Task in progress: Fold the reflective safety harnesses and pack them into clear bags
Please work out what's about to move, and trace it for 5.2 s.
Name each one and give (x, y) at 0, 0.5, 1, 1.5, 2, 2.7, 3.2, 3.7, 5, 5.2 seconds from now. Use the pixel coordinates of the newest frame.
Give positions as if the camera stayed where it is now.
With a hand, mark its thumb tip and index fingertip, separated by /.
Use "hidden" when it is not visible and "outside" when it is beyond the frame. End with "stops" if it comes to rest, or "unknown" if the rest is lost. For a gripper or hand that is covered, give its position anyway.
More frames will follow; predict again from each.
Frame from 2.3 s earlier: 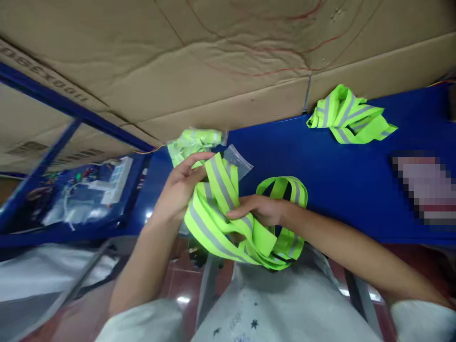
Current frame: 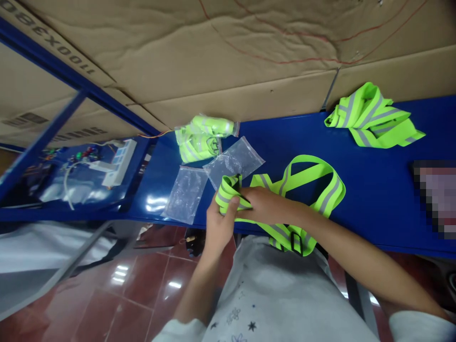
neon yellow reflective harness: (278, 201) (273, 207) (272, 202) (262, 207) (245, 207) (266, 200) (269, 202) (274, 202) (258, 203) (267, 187)
left hand: (237, 197)/(235, 192) (230, 188)/(220, 178) (228, 186)/(229, 182) (215, 179)/(226, 182) (198, 182)/(205, 182) (234, 185)/(241, 193) (232, 181)/(232, 178) (243, 190)/(246, 190) (237, 178)/(233, 170) (247, 165)/(250, 156)
right hand: (233, 214)/(234, 205) (232, 216)/(235, 206) (232, 217)/(245, 207) (230, 214)/(232, 192) (234, 229)/(228, 219) (253, 224)/(248, 214) (251, 211)/(243, 206) (240, 218)/(249, 207) (248, 213)/(247, 201) (253, 196)/(257, 186)

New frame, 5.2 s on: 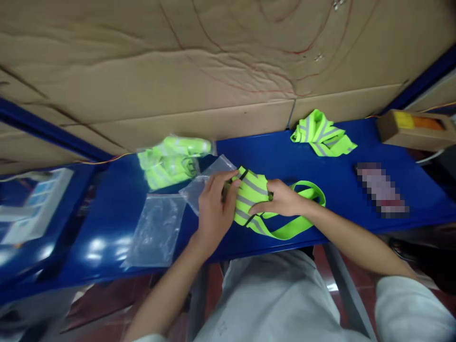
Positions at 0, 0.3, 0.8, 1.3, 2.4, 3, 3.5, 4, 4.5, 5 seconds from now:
neon yellow reflective harness: (260, 203) (264, 187) (255, 191) (245, 175) (242, 185) (239, 190) (255, 184) (252, 184) (261, 188) (265, 187)
left hand: (238, 185)/(239, 175) (268, 194)/(257, 166) (249, 172)/(257, 167) (237, 162)/(242, 160) (231, 164)/(234, 166) (226, 158)/(237, 166) (239, 166)/(245, 163) (228, 157)/(225, 149) (248, 174)/(253, 162) (263, 189)/(257, 171)
right hand: (248, 215)/(248, 204) (250, 196)/(259, 185) (251, 193)/(252, 155) (249, 192)/(258, 153) (252, 192)/(253, 189) (245, 210)/(236, 213) (253, 186)/(251, 192) (260, 202)/(254, 197) (258, 193)/(251, 190) (258, 191)/(254, 192)

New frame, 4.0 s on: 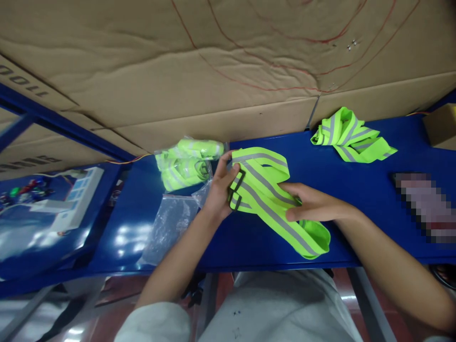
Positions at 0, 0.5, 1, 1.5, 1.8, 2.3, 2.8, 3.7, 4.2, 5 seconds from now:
neon yellow reflective harness: (267, 195) (277, 198) (280, 196) (263, 187) (260, 181) (267, 182) (264, 180) (263, 177) (273, 186) (262, 184)
left hand: (241, 164)/(238, 153) (263, 182)/(268, 168) (279, 199)/(272, 177) (261, 178)/(266, 176) (256, 174)/(269, 176) (260, 173)/(260, 174) (264, 181)/(267, 181) (265, 189)/(269, 177) (274, 205)/(273, 185) (273, 192)/(266, 170)
right hand: (276, 218)/(268, 208) (273, 204)/(265, 199) (273, 199)/(268, 200) (274, 203)/(281, 202) (268, 193)/(281, 189) (264, 194)/(274, 190) (266, 191)/(268, 188) (260, 194)/(277, 168) (307, 160)/(305, 147) (286, 173)/(266, 161)

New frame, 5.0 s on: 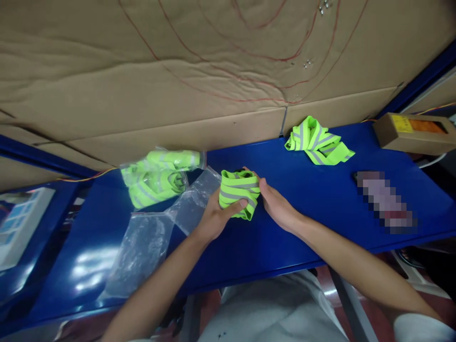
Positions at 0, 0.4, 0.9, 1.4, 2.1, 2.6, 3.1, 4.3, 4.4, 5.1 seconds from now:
neon yellow reflective harness: (239, 193) outside (192, 243) (230, 196) (246, 216) (236, 210) (235, 204) (243, 186) (246, 184) (251, 178)
clear zip bag: (194, 200) (194, 200) (203, 149) (246, 163) (233, 175) (225, 180) (238, 166) (255, 166) (262, 167) (252, 178)
left hand: (248, 200)/(243, 177) outside (192, 255)/(205, 221) (235, 195)/(241, 191) (252, 223)/(254, 209) (242, 210)/(238, 201) (243, 204)/(235, 191) (246, 188)/(242, 185) (251, 187)/(249, 186) (244, 193)/(240, 201)
right hand: (259, 180)/(241, 170) (254, 173)/(246, 170) (243, 169)/(231, 163) (264, 180)/(266, 172) (262, 189)/(257, 188) (263, 196)/(248, 191) (256, 191)/(254, 189) (236, 213)/(239, 186) (243, 205)/(242, 185) (256, 196)/(255, 185)

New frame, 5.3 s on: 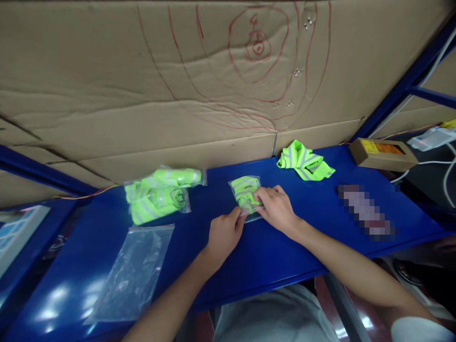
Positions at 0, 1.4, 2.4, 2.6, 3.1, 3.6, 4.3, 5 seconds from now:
neon yellow reflective harness: (247, 193) (245, 239) (246, 236) (248, 241) (251, 245) (255, 242) (258, 246) (253, 235)
clear zip bag: (247, 196) (245, 233) (247, 231) (248, 237) (251, 240) (255, 239) (258, 242) (253, 231)
left hand: (242, 215)/(240, 224) (236, 208)/(237, 208) (238, 206)/(237, 205) (238, 207)/(237, 211) (246, 211)/(245, 213) (243, 208)/(245, 209) (248, 211)/(246, 212) (237, 210)/(240, 209)
right hand: (254, 203)/(255, 202) (269, 205)/(273, 206) (261, 207)/(264, 206) (258, 209)/(260, 209) (255, 209)/(257, 210) (263, 209)/(262, 208) (255, 213)/(257, 212) (264, 202)/(265, 203)

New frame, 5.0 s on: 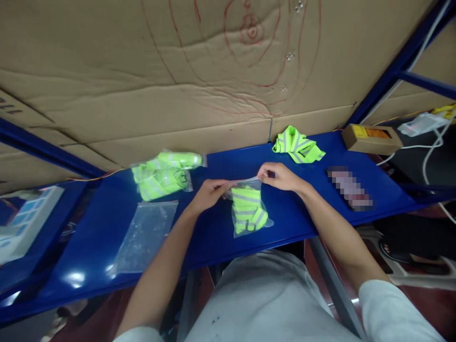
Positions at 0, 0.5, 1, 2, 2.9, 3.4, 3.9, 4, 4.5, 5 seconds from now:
neon yellow reflective harness: (249, 210) (257, 220) (258, 221) (258, 222) (188, 139) (174, 156) stops
clear zip bag: (249, 207) (258, 218) (259, 219) (257, 219) (190, 138) (176, 155) stops
clear zip bag: (145, 237) (145, 237) (145, 237) (145, 237) (145, 237) (152, 234) (232, 197) (240, 191) (225, 188) (217, 190)
neon yellow reflective harness: (297, 145) (297, 145) (297, 145) (297, 145) (297, 145) (297, 145) (297, 145) (297, 145) (297, 145) (280, 153)
left hand: (234, 186)/(237, 187) (246, 191)/(244, 192) (245, 191)/(245, 193) (246, 192)/(247, 194) (171, 159)/(180, 145) (163, 239)/(149, 226) (226, 217)/(232, 207) (238, 213)/(239, 197) (243, 194)/(237, 183) (250, 197)/(250, 185)
right hand: (258, 180)/(260, 181) (249, 191)/(250, 191) (249, 190)/(249, 192) (251, 192)/(251, 194) (257, 169)/(256, 165) (245, 201)/(241, 198) (246, 185)/(245, 187) (250, 180)/(249, 179) (270, 161)/(268, 156) (287, 135)/(286, 137)

